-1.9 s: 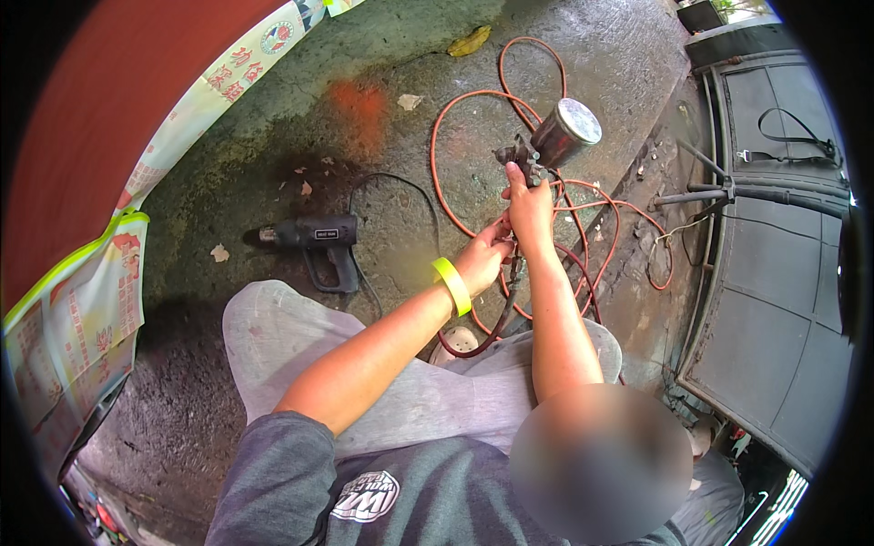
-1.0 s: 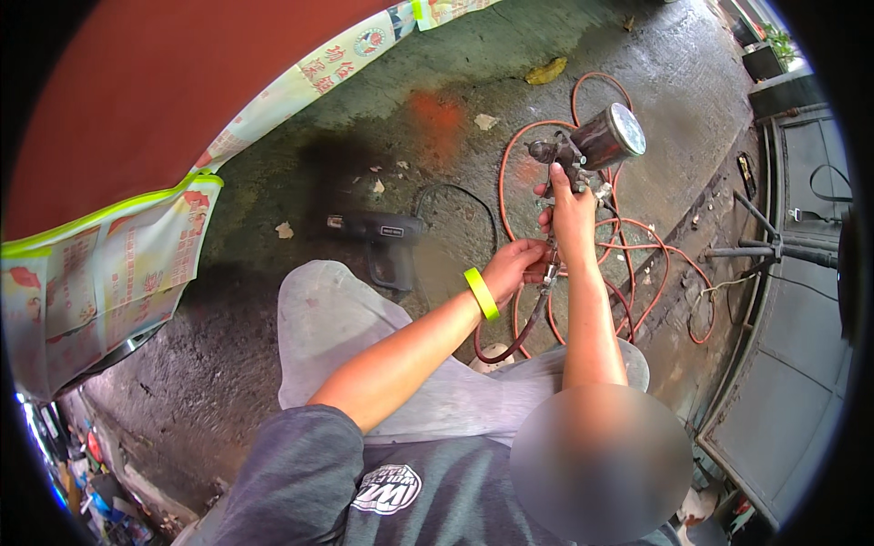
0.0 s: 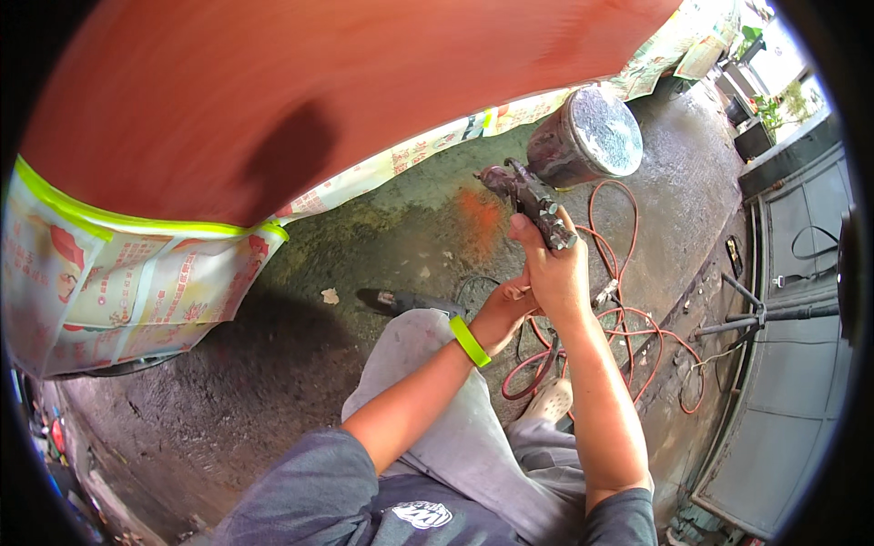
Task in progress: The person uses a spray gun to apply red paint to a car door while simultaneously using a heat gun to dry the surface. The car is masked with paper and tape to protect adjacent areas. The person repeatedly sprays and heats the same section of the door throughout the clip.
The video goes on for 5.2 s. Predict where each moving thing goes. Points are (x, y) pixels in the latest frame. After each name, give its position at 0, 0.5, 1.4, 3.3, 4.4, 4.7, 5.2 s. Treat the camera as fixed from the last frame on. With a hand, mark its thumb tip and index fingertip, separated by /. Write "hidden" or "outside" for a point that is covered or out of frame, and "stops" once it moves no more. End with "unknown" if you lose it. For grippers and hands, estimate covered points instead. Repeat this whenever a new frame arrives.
metal spray gun with paint cup: (549, 172) (512, 197) (617, 157) (566, 197) (654, 183) (571, 187) (700, 181)
dark gray heat gun: (410, 303) (418, 311) (457, 259) (409, 296) (414, 303) (406, 305) (438, 314)
left hand: (544, 296)/(555, 279) (458, 358)/(442, 350) (498, 310)/(475, 296) (402, 337)/(416, 320) (459, 374)/(453, 348) (460, 380)/(446, 352) (428, 362)/(457, 348)
right hand: (514, 222)/(526, 216) (484, 245)/(490, 240) (594, 203)/(591, 200) (532, 230)/(544, 216) (606, 218)/(613, 207) (527, 267)/(541, 225) (648, 222)/(650, 210)

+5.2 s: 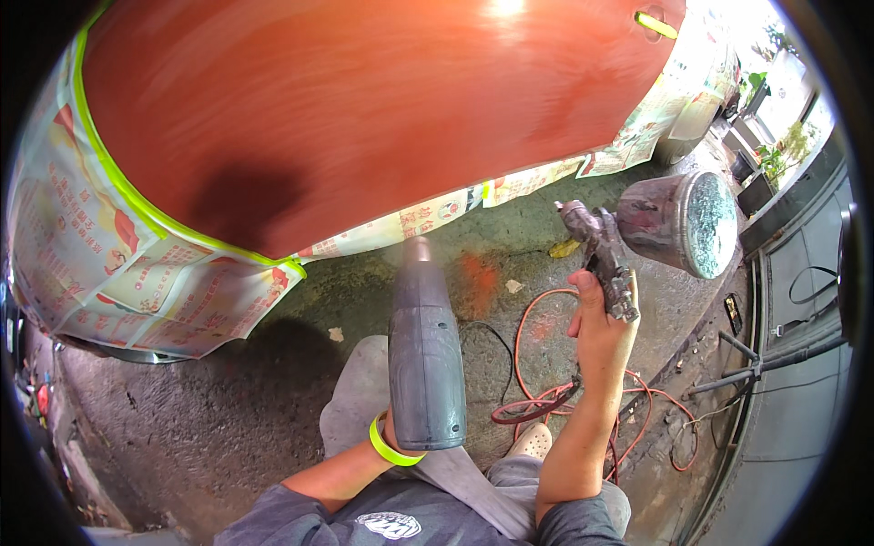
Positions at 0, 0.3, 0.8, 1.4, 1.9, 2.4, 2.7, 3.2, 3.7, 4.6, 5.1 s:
metal spray gun with paint cup: (631, 235) (587, 229) (645, 227) (586, 189) (756, 229) (774, 188) (763, 145) (683, 40) outside hidden hidden
dark gray heat gun: (426, 352) (417, 354) (422, 356) (428, 355) (450, 359) (510, 275) (457, 270) (363, 361) (373, 380) (367, 376) (373, 276)
left hand: (410, 387)/(435, 377) (414, 389)/(430, 390) (426, 398)/(437, 397) (420, 392)/(438, 394) (501, 437)/(474, 391) (576, 404)/(541, 345) (513, 388)/(452, 337) (453, 521)/(409, 434) outside/(442, 520) outside outside
right hand: (579, 271)/(590, 263) (527, 282)/(548, 261) (584, 263)/(598, 252) (521, 276)/(536, 234) (714, 263)/(713, 256) (779, 257)/(760, 237) (775, 223)/(746, 203) (656, 63)/(657, 85) outside/(660, 44) unknown

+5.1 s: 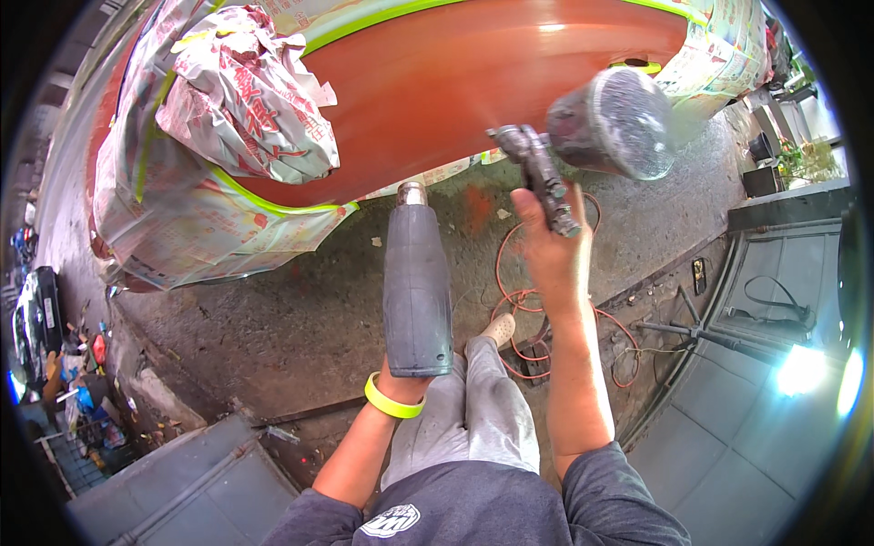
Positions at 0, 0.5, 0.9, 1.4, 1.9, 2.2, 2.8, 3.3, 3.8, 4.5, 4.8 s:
metal spray gun with paint cup: (568, 147) (543, 101) (472, 45) (578, 47) (700, 282) (684, 332) (631, 277) (650, 297) (636, 293) (626, 284) (620, 226)
dark gray heat gun: (417, 284) (435, 278) (426, 279) (429, 262) (458, 216) (443, 229) (466, 235) (477, 242) (456, 254) (442, 254) (439, 275)
left hand: (441, 356)/(439, 334) (463, 353)/(463, 328) (458, 358)/(454, 331) (468, 341)/(463, 318) (497, 307)/(486, 279) (494, 299)/(483, 285) (499, 313)/(480, 281) (502, 321)/(487, 286) (483, 328)/(476, 316) (475, 334)/(469, 301) (469, 353)/(460, 320)
right hand: (516, 194)/(536, 184) (499, 152)/(507, 163) (427, 101)/(448, 120) (534, 89)/(540, 96) (666, 320)/(667, 303) (652, 362)/(653, 348) (605, 327)/(611, 302) (622, 339)/(623, 319) (607, 338)/(613, 313) (608, 329)/(609, 304) (599, 271)/(603, 247)

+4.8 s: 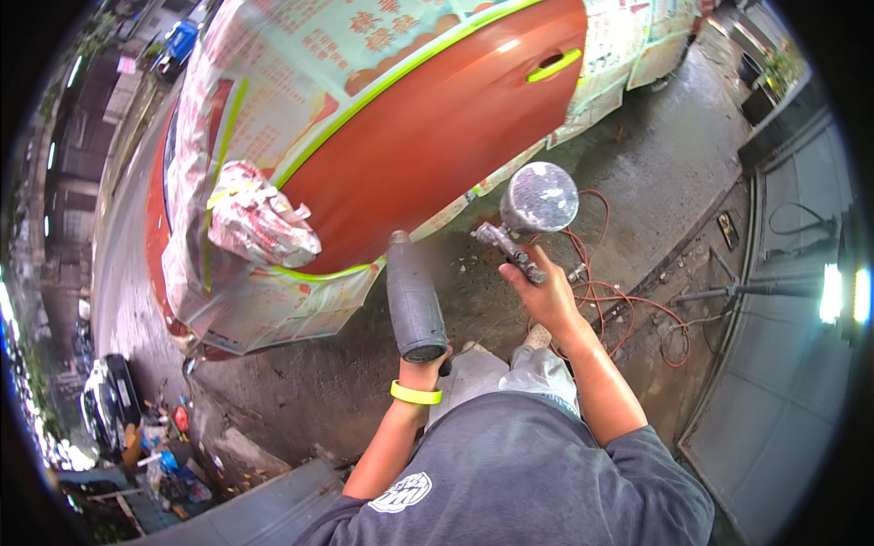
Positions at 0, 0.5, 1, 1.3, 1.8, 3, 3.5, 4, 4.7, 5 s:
metal spray gun with paint cup: (520, 228) (466, 217) (461, 220) (491, 208) (395, 211) (419, 146) (376, 163) (517, 179) (467, 251) (462, 237)
dark gray heat gun: (414, 300) (387, 324) (397, 312) (399, 305) (394, 308) (382, 300) (390, 305) (405, 274) (406, 316) (411, 314)
left hand: (448, 352)/(437, 329) (422, 361)/(414, 356) (425, 354)/(419, 350) (428, 351)/(419, 338) (424, 353)/(415, 343) (418, 348)/(406, 330) (423, 355)/(413, 334) (436, 328)/(426, 307) (440, 356)/(433, 347) (438, 352)/(435, 343)
right hand: (504, 269)/(517, 248) (446, 256)/(465, 238) (442, 262)/(459, 245) (464, 247)/(483, 237) (383, 260)/(400, 245) (393, 194)/(414, 177) (364, 215)/(380, 208) (484, 223)/(499, 218) (441, 291)/(456, 272) (439, 274)/(454, 254)

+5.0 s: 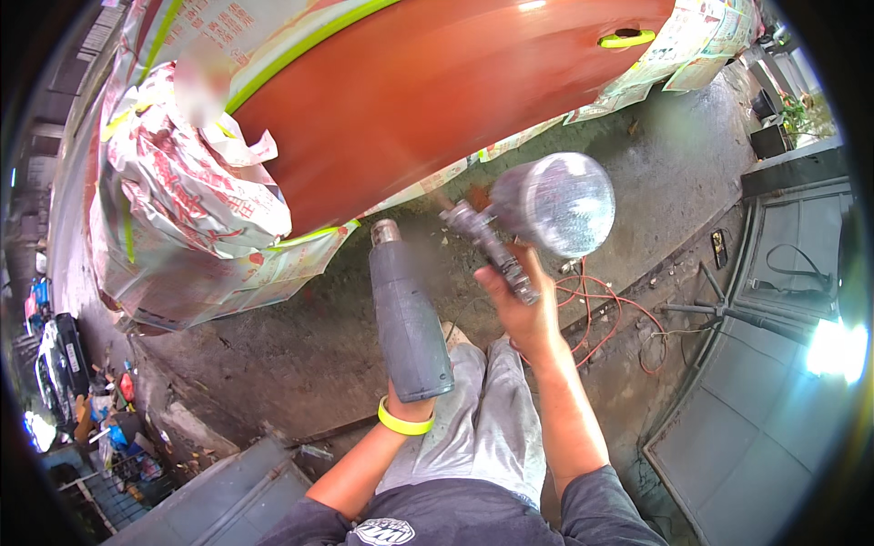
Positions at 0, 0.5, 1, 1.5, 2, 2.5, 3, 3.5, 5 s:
metal spray gun with paint cup: (519, 225) (546, 238) (561, 227) (490, 249) (540, 231) (497, 233) (511, 225) (468, 232) (644, 365)
dark gray heat gun: (408, 314) (411, 315) (426, 316) (418, 323) (432, 309) (430, 302) (431, 300) (430, 306) (463, 275)
left hand: (442, 368)/(440, 357) (439, 367)/(436, 358) (450, 362)/(449, 350) (444, 356)/(438, 346) (432, 334)/(447, 322) (443, 328)/(445, 316) (449, 329)/(444, 314) (441, 332)/(438, 318) (460, 299)/(446, 282)
right hand: (479, 276)/(499, 246) (494, 274)/(515, 255) (521, 260)/(534, 246) (465, 286)/(475, 261) (507, 255)/(517, 244) (472, 266)/(479, 249) (484, 247)/(493, 241) (453, 258)/(459, 243) (619, 387)/(630, 373)

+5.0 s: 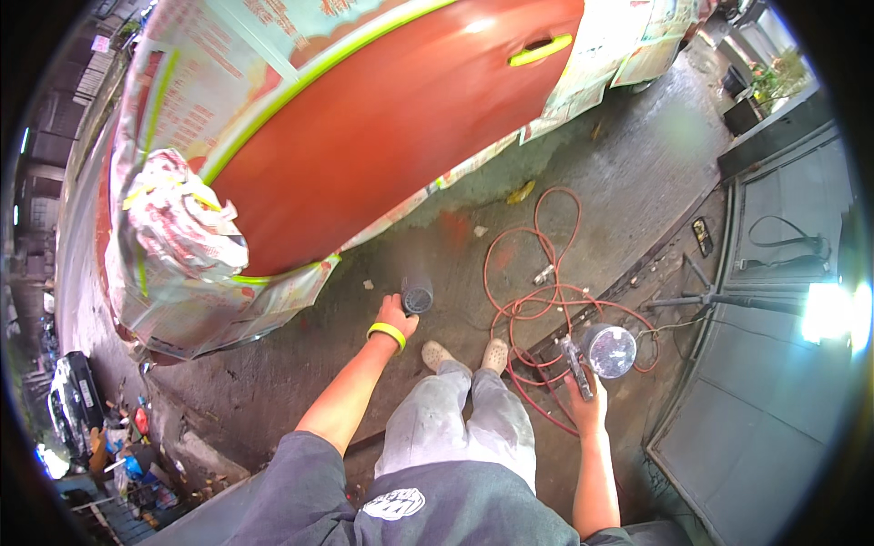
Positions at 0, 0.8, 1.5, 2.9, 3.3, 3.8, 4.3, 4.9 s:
metal spray gun with paint cup: (593, 358) (622, 430) (622, 431) (548, 483) (559, 471) (576, 459) (610, 426) (616, 367)
dark gray heat gun: (415, 292) (420, 267) (408, 225) (401, 279) (349, 268) (334, 288) (369, 286) (345, 277)
left hand: (414, 313)/(402, 300) (436, 301)/(427, 283) (454, 272)/(424, 235) (422, 322)/(415, 294) (390, 329)/(379, 290) (385, 352)/(369, 314) (415, 349)/(395, 317) (382, 351)/(376, 312)
right hand: (568, 381)/(580, 367) (591, 437)/(596, 437) (580, 416)/(585, 415) (523, 482)/(523, 482) (537, 471)/(535, 472) (556, 459)/(555, 458) (590, 431)/(586, 431) (583, 386)/(577, 383)

